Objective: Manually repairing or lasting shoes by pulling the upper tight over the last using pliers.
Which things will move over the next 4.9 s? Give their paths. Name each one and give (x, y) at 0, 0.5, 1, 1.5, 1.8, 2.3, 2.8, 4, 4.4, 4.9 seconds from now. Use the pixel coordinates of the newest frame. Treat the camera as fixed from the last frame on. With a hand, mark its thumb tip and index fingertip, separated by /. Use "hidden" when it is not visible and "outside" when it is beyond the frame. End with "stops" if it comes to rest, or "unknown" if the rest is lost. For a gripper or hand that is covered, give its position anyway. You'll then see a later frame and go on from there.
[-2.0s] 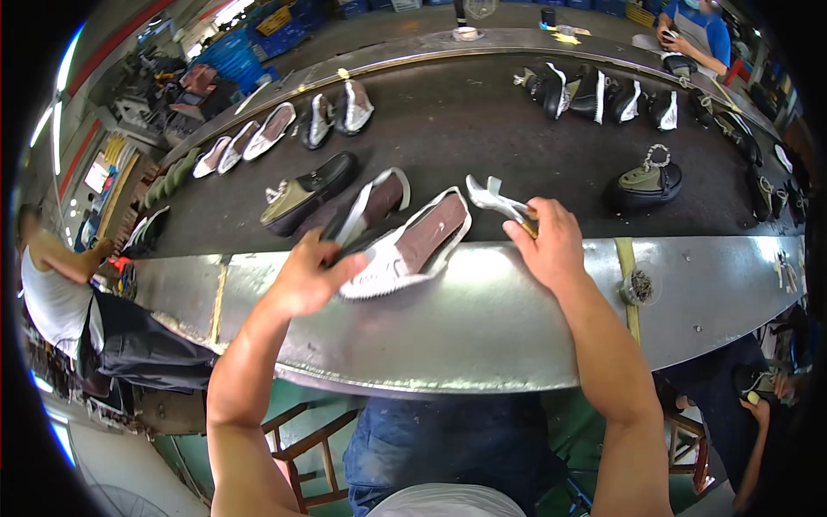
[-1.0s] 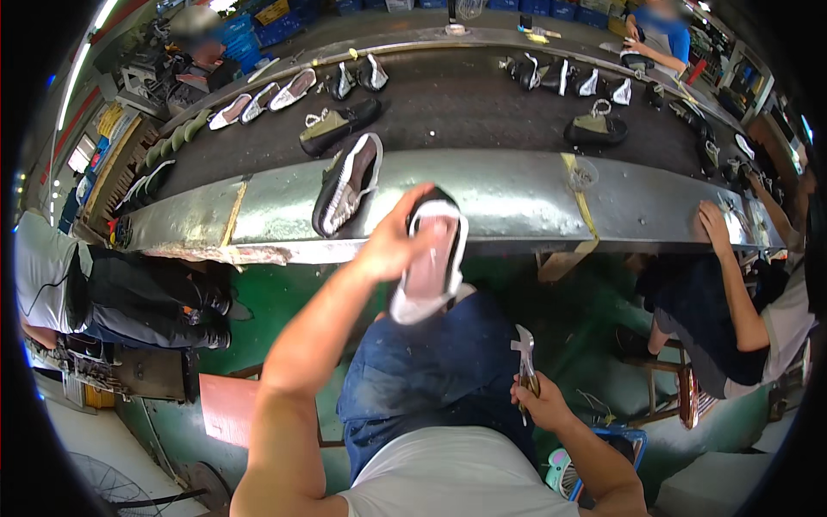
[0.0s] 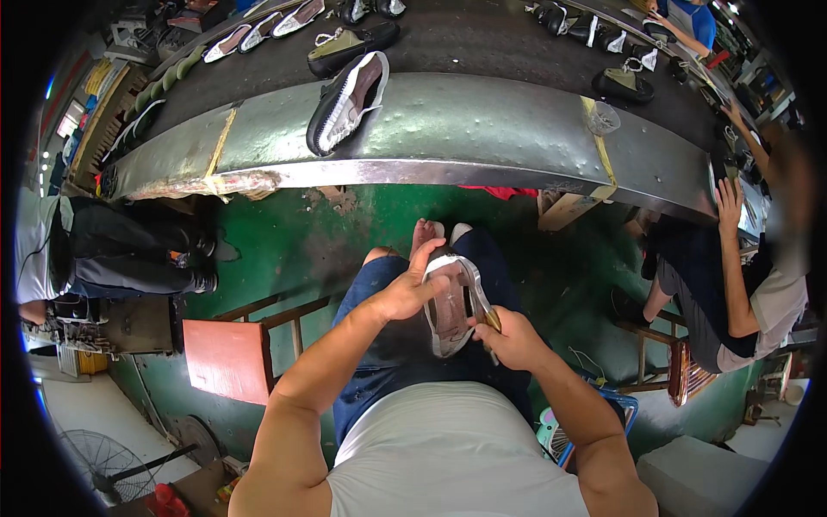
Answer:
metal lasting pliers: (481, 301) (484, 291) (479, 287) (480, 304) (470, 357) (475, 360) (479, 364) (481, 364) (522, 341) (480, 340)
black and olive loafer on a last: (448, 302) (453, 301) (451, 300) (437, 290) (465, 298) (462, 329) (457, 324) (462, 258) (456, 308) (466, 315)
left hand: (447, 279)/(443, 238) (445, 291)/(446, 239) (447, 264)/(448, 238) (425, 259)/(427, 232) (457, 320)/(454, 277) (449, 292)/(466, 290) (452, 278)/(468, 301) (460, 278)/(449, 235) (445, 292)/(442, 298) (438, 349)/(445, 295)
right hand: (477, 324)/(474, 319) (482, 315)/(480, 312) (477, 303)/(469, 309) (488, 328)/(489, 308) (500, 298)/(469, 325) (479, 310)/(463, 322) (474, 331)/(475, 340) (508, 387)/(504, 355) (524, 378)/(521, 362) (500, 357)/(496, 328)

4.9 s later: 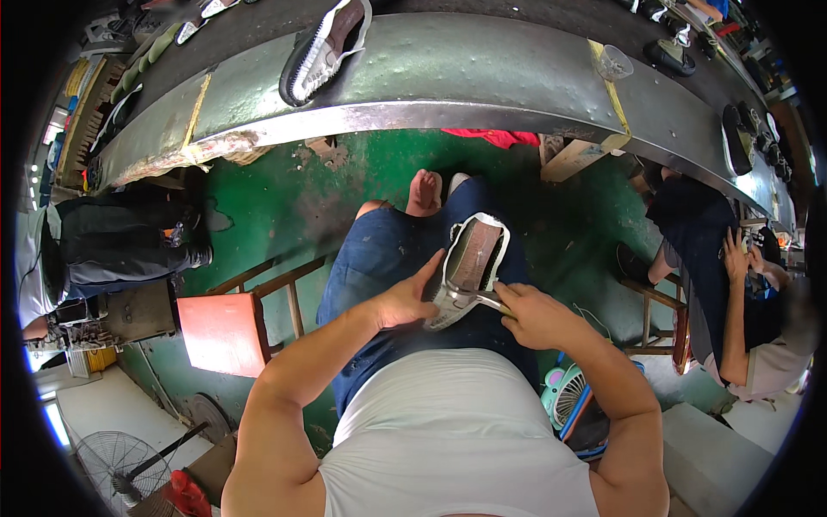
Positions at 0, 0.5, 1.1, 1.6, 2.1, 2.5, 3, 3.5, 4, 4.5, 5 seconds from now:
metal lasting pliers: (481, 300) (463, 307) (496, 275) (495, 258) (477, 292) (534, 286) (505, 289) (484, 271) (486, 284) (487, 280) (478, 279)
black and olive loafer on a last: (465, 271) (467, 266) (476, 264) (477, 263) (469, 267) (462, 250) (455, 275) (460, 273) stops
left hand: (436, 310)/(443, 250) (427, 261)/(439, 255) (456, 281)/(458, 252) (468, 292)/(482, 258) (449, 298)/(433, 254) (435, 277)/(437, 213) (453, 274)/(446, 252) (432, 263)/(441, 252) (458, 268)/(450, 239) (457, 266)/(446, 235) (456, 267)/(461, 234)
right hand: (503, 318)/(498, 286) (480, 328)/(488, 319) (515, 300)/(517, 272) (501, 277)/(512, 275) (490, 302)/(499, 300) (521, 313)/(517, 303) (514, 321)/(511, 304) (505, 302)/(517, 297) (490, 314)/(495, 312) (486, 306)/(483, 305) (473, 298)/(472, 311)

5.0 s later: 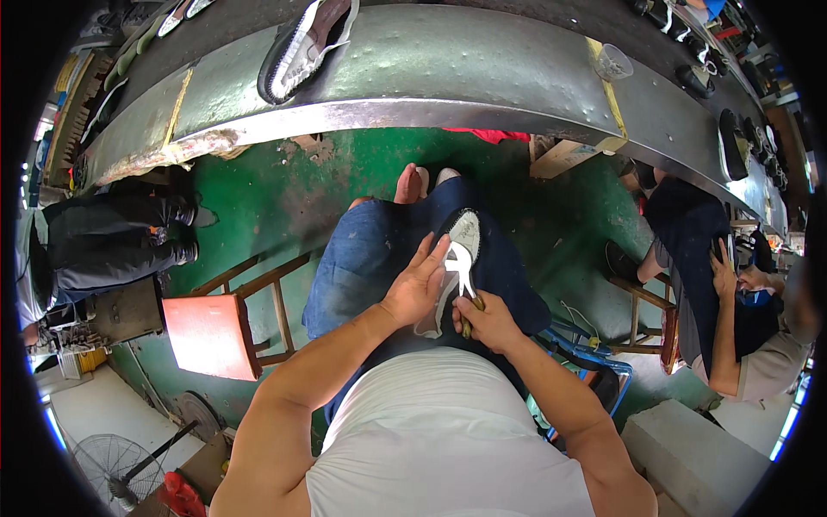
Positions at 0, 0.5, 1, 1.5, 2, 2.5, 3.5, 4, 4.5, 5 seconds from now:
metal lasting pliers: (464, 282) (467, 241) (462, 270) (453, 285) (535, 148) (544, 66) (542, 68) (523, 138) (469, 256) (461, 243)
black and olive loafer on a last: (448, 271) (449, 274) (450, 271) (448, 270) (435, 259) outside outside stops
black and olive loafer on a last: (306, 47) (306, 47) (306, 47) (306, 47) (306, 47) (306, 47) (287, 50) (418, 261) (430, 263) (428, 261)
left hand: (440, 270)/(446, 236) (445, 274)/(454, 250) (449, 277)/(426, 239) (434, 311)/(418, 264) (443, 236)/(445, 229) outside outside/(310, 5) (417, 237)/(397, 192) (429, 228)/(430, 197) (423, 223)/(428, 193)
right hand: (458, 301)/(458, 314) (479, 254)/(491, 269) (471, 286)/(487, 284) (465, 309)/(478, 305) (539, 175)/(554, 157) (553, 84)/(572, 72) (551, 84)/(569, 72) (524, 174)/(536, 155) (469, 287)/(462, 286) (469, 264)/(470, 252)

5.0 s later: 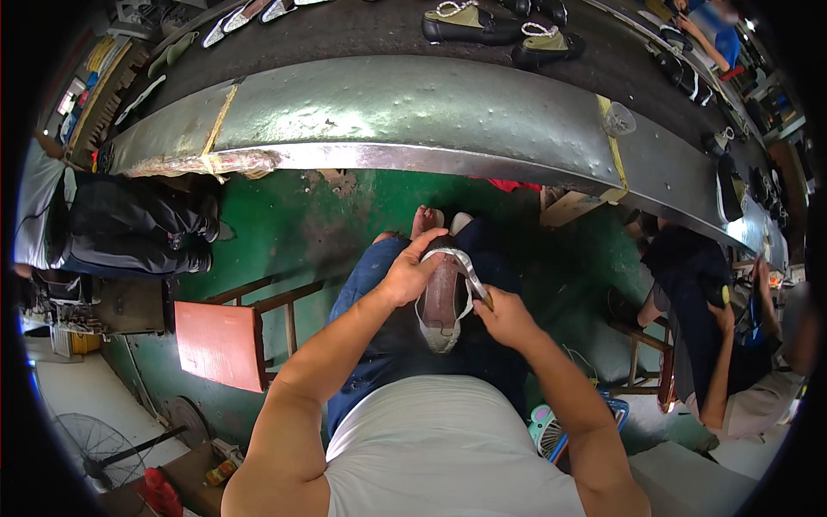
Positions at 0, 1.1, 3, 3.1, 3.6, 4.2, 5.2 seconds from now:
metal lasting pliers: (474, 280) (488, 291) (490, 324) (490, 319) (502, 323) (513, 312) (483, 314)
black and olive loafer on a last: (442, 295) (459, 346) (471, 309) (471, 308) (469, 309) (470, 306) (462, 305)
left hand: (441, 260)/(447, 233) (453, 376)/(466, 297) (454, 324)/(447, 315) (455, 323)/(452, 304) (468, 324)/(460, 274) (467, 316)/(481, 285) (451, 340)/(441, 283)
right hand: (480, 300)/(481, 289) (479, 317)/(468, 309) (502, 350)/(502, 342) (510, 344)/(516, 335) (519, 334)/(517, 317) (514, 330)/(517, 340) (493, 331)/(505, 330)

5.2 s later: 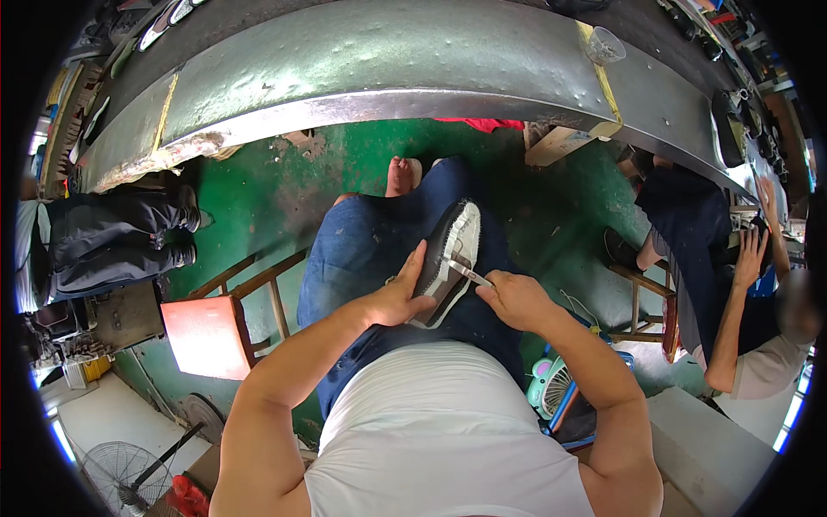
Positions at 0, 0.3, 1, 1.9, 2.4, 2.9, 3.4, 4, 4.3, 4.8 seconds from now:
metal lasting pliers: (468, 273) (512, 268) (503, 270) (456, 287) (439, 299) (474, 260) (465, 240) (438, 276) (494, 250) (528, 160)
black and olive loafer on a last: (446, 264) (442, 262) (431, 259) (441, 266) (437, 255) (448, 250) (440, 253) (434, 256) (429, 255) (466, 197)
left hand: (436, 304)/(419, 242) (459, 235)/(437, 222) (426, 255)/(411, 240) (406, 308)/(420, 255) (395, 249)/(412, 246) (433, 272)/(434, 239) (432, 284)/(441, 247) (424, 279)/(411, 244) (434, 250)/(424, 251) (485, 336)/(420, 206)
right hand: (481, 292)/(494, 289) (511, 274)/(501, 284) (497, 300)/(498, 286) (491, 308)/(480, 272) (453, 319)/(459, 304) (492, 284)/(493, 268) (471, 258)/(486, 259) (450, 293)/(466, 292) (489, 258)/(483, 273) (503, 210)/(487, 173)

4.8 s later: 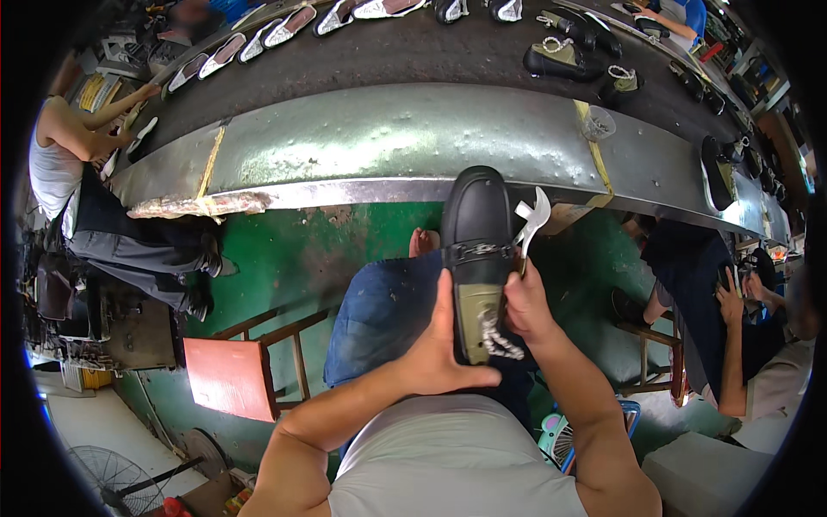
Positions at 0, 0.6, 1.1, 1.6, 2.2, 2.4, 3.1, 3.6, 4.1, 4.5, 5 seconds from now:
metal lasting pliers: (529, 233) (510, 114) (498, 95) (494, 112) (489, 116) (489, 116) (478, 97) (487, 219) (481, 308) (443, 314) (428, 292)
black and olive loafer on a last: (478, 265) (438, 133) (487, 46) stops
black loafer with white lining edge: (388, 6) (388, 6) (388, 6) (388, 6) (406, 8) (408, 7) (344, 84) (345, 125) (390, 265) (409, 317) (406, 309)
black loafer with white lining edge: (336, 16) (336, 16) (336, 16) (336, 16) (359, 1) (364, 4) (311, 83) (281, 116) stops
left hand: (493, 379)/(441, 271) (437, 214)/(418, 143) (481, 56)/(472, 42) (347, 31)/(330, 28) (383, 11)/(361, 13) (403, 11)/(378, 18) (307, 103)/(290, 123) (368, 98)/(344, 82) (390, 245)/(371, 198) (396, 285)/(396, 257) (392, 271)/(391, 251)
right hand: (508, 275)/(496, 244) (487, 148)/(502, 140) (508, 108)/(519, 90) (509, 123)/(517, 100) (505, 120)/(511, 100) (507, 122)/(511, 102) (492, 112)/(501, 93) (482, 242)/(496, 224) (475, 335)/(474, 329) (443, 345)/(436, 336) (433, 301)/(437, 292)

